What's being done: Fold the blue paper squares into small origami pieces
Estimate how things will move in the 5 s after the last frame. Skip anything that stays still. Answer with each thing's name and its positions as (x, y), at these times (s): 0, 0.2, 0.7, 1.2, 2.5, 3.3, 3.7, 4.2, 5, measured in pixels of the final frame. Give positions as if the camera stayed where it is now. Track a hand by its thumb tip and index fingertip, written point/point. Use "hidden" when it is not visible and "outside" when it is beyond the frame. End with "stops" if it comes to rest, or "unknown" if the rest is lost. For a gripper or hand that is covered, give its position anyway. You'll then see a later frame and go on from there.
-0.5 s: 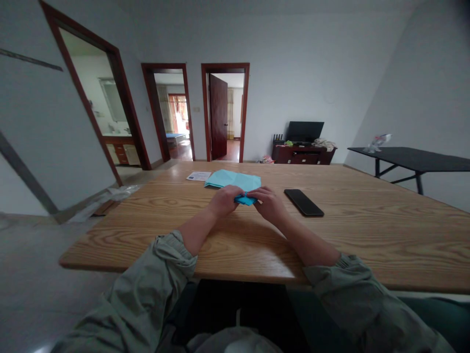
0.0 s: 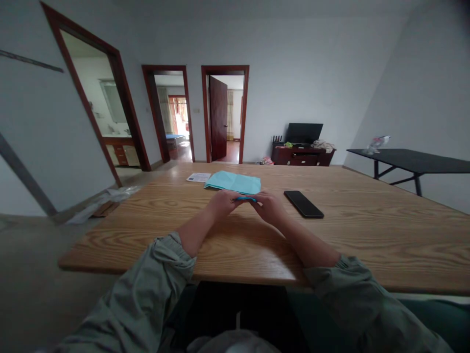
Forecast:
blue origami boat: (246, 199) (246, 201) (245, 206) (243, 214) (240, 216) (239, 215) (240, 213) (243, 216) (229, 196)
left hand: (246, 202)/(248, 200) (247, 204)/(246, 206) (246, 207)/(245, 202) (240, 206)/(239, 202) (227, 212)/(236, 210) (228, 214)/(231, 211) (227, 209)/(228, 206) (229, 218)/(232, 203) (223, 198)/(220, 196)
right hand: (251, 202)/(245, 200) (249, 202)/(247, 203) (247, 203)/(248, 204) (250, 206)/(250, 206) (254, 208)/(252, 208) (254, 212)/(251, 211) (255, 211)/(253, 211) (254, 206)/(251, 203) (261, 193)/(259, 192)

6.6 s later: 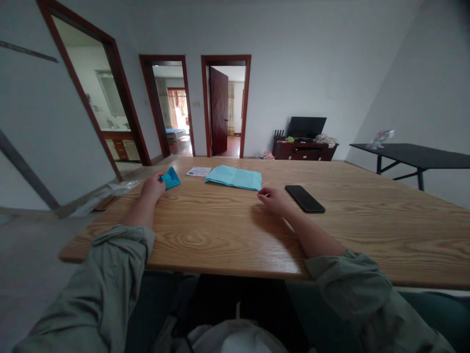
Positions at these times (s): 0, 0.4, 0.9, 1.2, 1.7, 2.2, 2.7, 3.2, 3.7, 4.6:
light blue paper sheet: (234, 176) (234, 176) (234, 176) (234, 176) (234, 176) (240, 178) (254, 206) (250, 200) (251, 204) (241, 208)
left hand: (164, 183)/(164, 176) (167, 176)/(159, 164) (223, 196)/(222, 191) (218, 195)/(216, 192) (217, 196)/(216, 192) (221, 187)/(222, 170) (231, 218)/(230, 216) (232, 217)/(230, 214) (251, 235)/(250, 226) (236, 202)/(234, 195)
right hand: (259, 196)/(258, 198) (260, 195)/(258, 196) (247, 190)/(249, 191) (250, 190)/(252, 193) (246, 189)/(252, 185) (262, 187)/(258, 186) (290, 181)/(290, 186) (286, 181)/(281, 183) (264, 181)/(251, 181) (242, 211)/(241, 201)

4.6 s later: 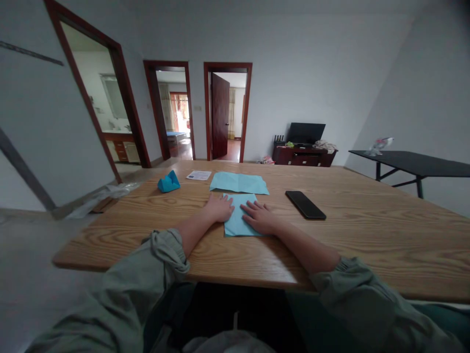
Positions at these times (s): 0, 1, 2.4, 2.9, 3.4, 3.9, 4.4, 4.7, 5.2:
light blue paper sheet: (241, 214) (247, 216) (240, 207) (242, 204) stops
left hand: (236, 208)/(234, 201) (233, 205)/(228, 196) (221, 217)/(231, 203) (232, 212)/(234, 207) (232, 211)/(230, 208) (234, 205)/(234, 203) stops
right hand: (243, 217)/(241, 207) (267, 208)/(264, 202) (253, 213)/(249, 211) (258, 209)/(262, 218) (262, 213)/(260, 213) (259, 205)/(260, 211) (259, 205)/(260, 196) (258, 203)/(256, 203) (252, 207)/(256, 200)

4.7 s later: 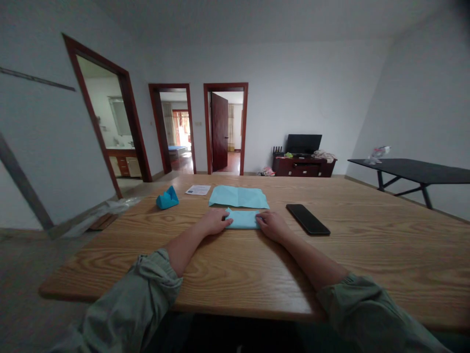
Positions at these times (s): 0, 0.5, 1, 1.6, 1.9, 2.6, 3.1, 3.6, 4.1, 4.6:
left hand: (233, 221)/(229, 223) (232, 222)/(229, 216) (232, 222)/(231, 216) (249, 239)/(251, 226) (245, 238)/(239, 221) (230, 228)/(228, 216) (229, 229)/(227, 206) (228, 228)/(227, 205) (225, 227)/(223, 203) (225, 226)/(227, 210)
right hand: (257, 218)/(256, 218) (252, 224)/(255, 215) (252, 224)/(254, 215) (247, 229)/(245, 220) (245, 234)/(248, 220) (256, 223)/(256, 223) (258, 230)/(257, 229) (258, 230)/(259, 231) (258, 229)/(259, 230) (260, 229)/(259, 209)

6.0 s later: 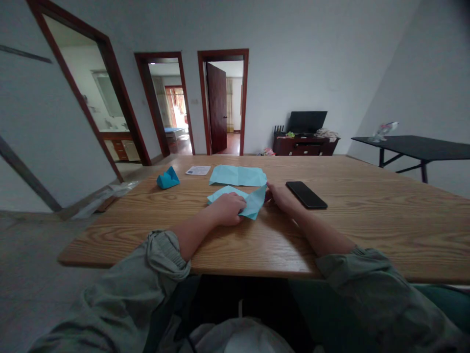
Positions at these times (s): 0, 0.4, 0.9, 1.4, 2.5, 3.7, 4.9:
light blue paper sheet: (245, 200) (252, 214) (250, 210) (246, 209) (246, 207) (246, 184) (250, 204)
left hand: (243, 219)/(243, 216) (248, 211)/(248, 204) (246, 218)/(246, 203) (240, 215)/(240, 199) (239, 214)/(240, 195) (230, 181)/(227, 178) (247, 212)/(244, 197)
right hand: (268, 182)/(263, 197) (262, 202)/(262, 198) (262, 201)/(265, 190) (259, 203)/(256, 196) (259, 196)/(260, 189) (266, 187)/(262, 185) (261, 197)/(266, 193)

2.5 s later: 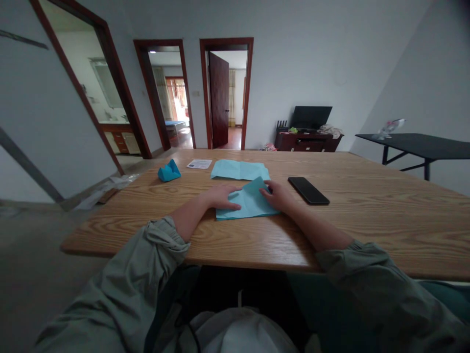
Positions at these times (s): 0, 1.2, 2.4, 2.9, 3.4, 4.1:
light blue paper sheet: (248, 201) (248, 178) (251, 198) (249, 208) (249, 207) (251, 201)
left hand: (240, 208)/(242, 189) (232, 174)/(229, 172) (248, 206)/(246, 191) (240, 201)/(232, 201) (252, 215)/(250, 199) (248, 212)/(245, 191)
right hand: (261, 190)/(262, 183) (268, 181)/(264, 180) (263, 192)/(268, 188) (266, 187)/(271, 185) (266, 187)/(269, 186) (260, 193)/(266, 192)

